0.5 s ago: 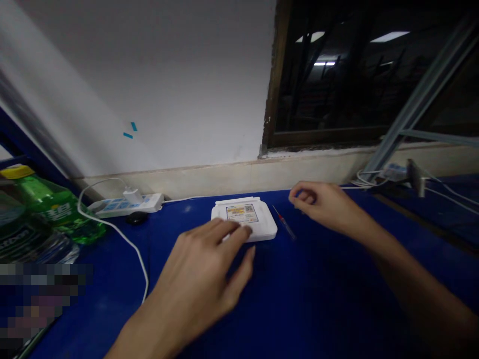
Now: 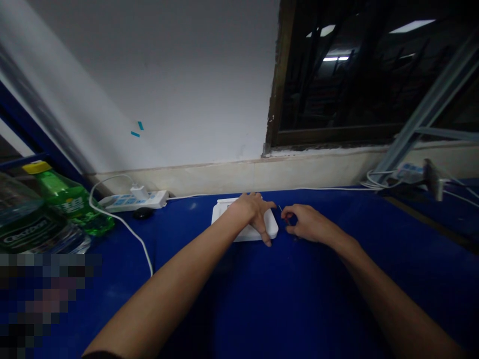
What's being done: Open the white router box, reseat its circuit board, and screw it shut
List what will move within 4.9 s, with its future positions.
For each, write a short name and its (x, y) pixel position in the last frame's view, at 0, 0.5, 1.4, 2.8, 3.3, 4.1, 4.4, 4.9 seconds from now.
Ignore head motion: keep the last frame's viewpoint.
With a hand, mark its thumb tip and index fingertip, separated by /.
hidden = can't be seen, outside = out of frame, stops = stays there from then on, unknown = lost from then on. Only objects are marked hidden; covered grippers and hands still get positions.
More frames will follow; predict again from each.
white router box: (245, 219) (257, 207) (244, 228) (239, 243) stops
small screwdriver with clear and red handle: (289, 221) (290, 219) (282, 203) (260, 207) (262, 209) stops
left hand: (268, 250)/(278, 210) (265, 216)/(264, 160) (224, 256)/(226, 206) (240, 276)/(244, 222) (249, 278)/(247, 222) stops
right hand: (290, 228)/(283, 220) (288, 223)/(284, 218) (275, 207)/(272, 207) (250, 208)/(246, 202) (251, 210)/(243, 195) (258, 213)/(248, 195) stops

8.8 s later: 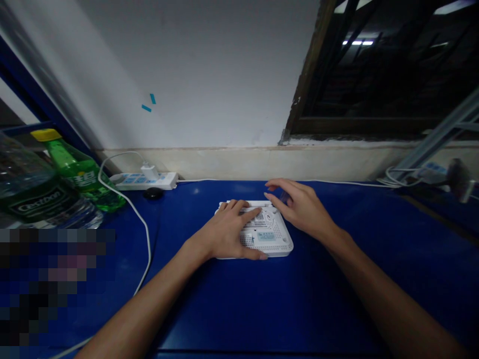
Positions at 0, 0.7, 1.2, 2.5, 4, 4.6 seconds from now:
white router box: (254, 229) (255, 229) (254, 230) (251, 231) (249, 218) (245, 213)
small screwdriver with clear and red handle: (282, 197) (282, 198) (283, 198) (314, 179) (303, 191) (281, 203)
left hand: (268, 263)/(264, 209) (268, 264)/(264, 210) (267, 264)/(265, 210) (289, 207)/(287, 209) (263, 237)/(253, 200) (259, 237)/(253, 200)
right hand: (274, 196)/(266, 188) (275, 196)/(265, 184) (275, 204)/(267, 183) (304, 188)/(314, 158) (295, 198)/(299, 171) (276, 211)/(273, 195)

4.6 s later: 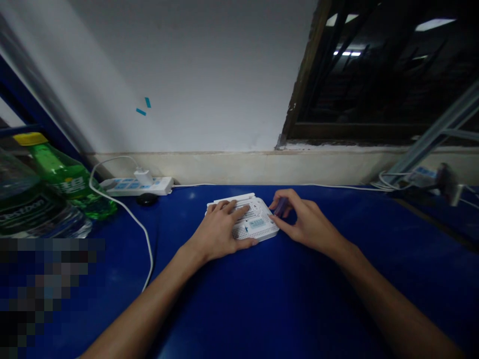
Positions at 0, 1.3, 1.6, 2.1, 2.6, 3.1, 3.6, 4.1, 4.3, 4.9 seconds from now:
white router box: (242, 219) (250, 226) stops
small screwdriver with clear and red handle: (279, 208) (287, 213) (287, 215) stops
left hand: (258, 244)/(250, 205) (259, 256)/(258, 212) stops
right hand: (274, 217)/(271, 201) (281, 216)/(262, 184) (279, 213)/(262, 190) (282, 217)/(264, 189) (279, 213)/(265, 195) (281, 217)/(265, 192) (279, 215)/(267, 197) stops

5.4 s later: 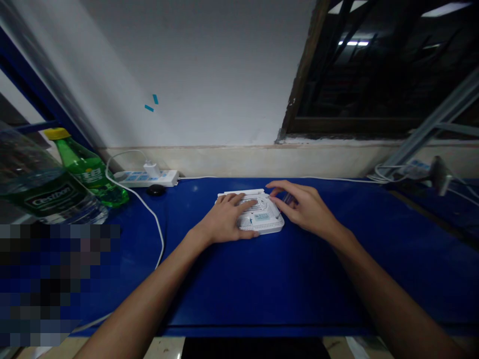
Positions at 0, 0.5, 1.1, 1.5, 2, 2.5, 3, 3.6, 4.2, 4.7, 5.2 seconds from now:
small screwdriver with clear and red handle: (286, 201) (287, 201) (286, 201) (286, 201) (285, 200) (283, 199) (296, 192) (326, 183) (328, 183) (306, 185) (290, 190)
tiny dark screw: hidden hidden hidden hidden hidden hidden (280, 215) (292, 208) (295, 205) (295, 205) hidden
left hand: (259, 238)/(257, 201) (258, 237)/(258, 201) (259, 238)/(258, 201) (259, 238)/(258, 201) (259, 238)/(257, 201) (260, 238)/(258, 201) (271, 232)/(266, 202) (289, 207)/(293, 209) (289, 203)/(290, 202) (264, 228)/(266, 205) (256, 241)/(258, 201)
right hand: (277, 199)/(267, 187) (281, 206)/(267, 179) (276, 202)/(266, 184) (276, 202)/(266, 187) (280, 208)/(266, 182) (278, 206)/(273, 188) (290, 195)/(291, 172) (315, 185)/(320, 169) (318, 186)/(321, 170) (297, 188)/(302, 169) (281, 195)/(289, 173)

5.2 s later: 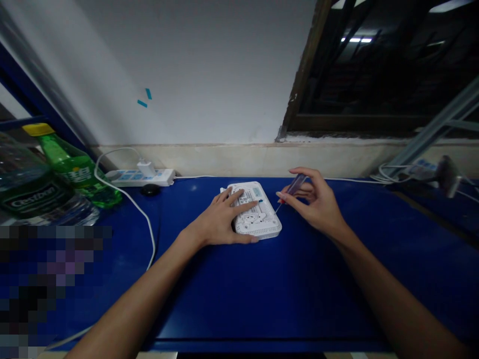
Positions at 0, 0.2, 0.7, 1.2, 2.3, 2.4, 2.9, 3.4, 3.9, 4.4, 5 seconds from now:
small screwdriver with clear and red handle: (290, 191) (287, 197) (281, 202) (277, 206) (280, 205) (282, 206) (285, 206) (284, 205) (284, 206) stops
right hand: (281, 196)/(289, 172) (278, 202)/(283, 179) (275, 207)/(274, 187) (262, 199)/(255, 198) (274, 204)/(251, 188) (269, 203)/(255, 193) (275, 205)/(256, 187) (276, 205)/(258, 182) (272, 203)/(256, 190) (270, 210)/(263, 206) (269, 207)/(259, 199)

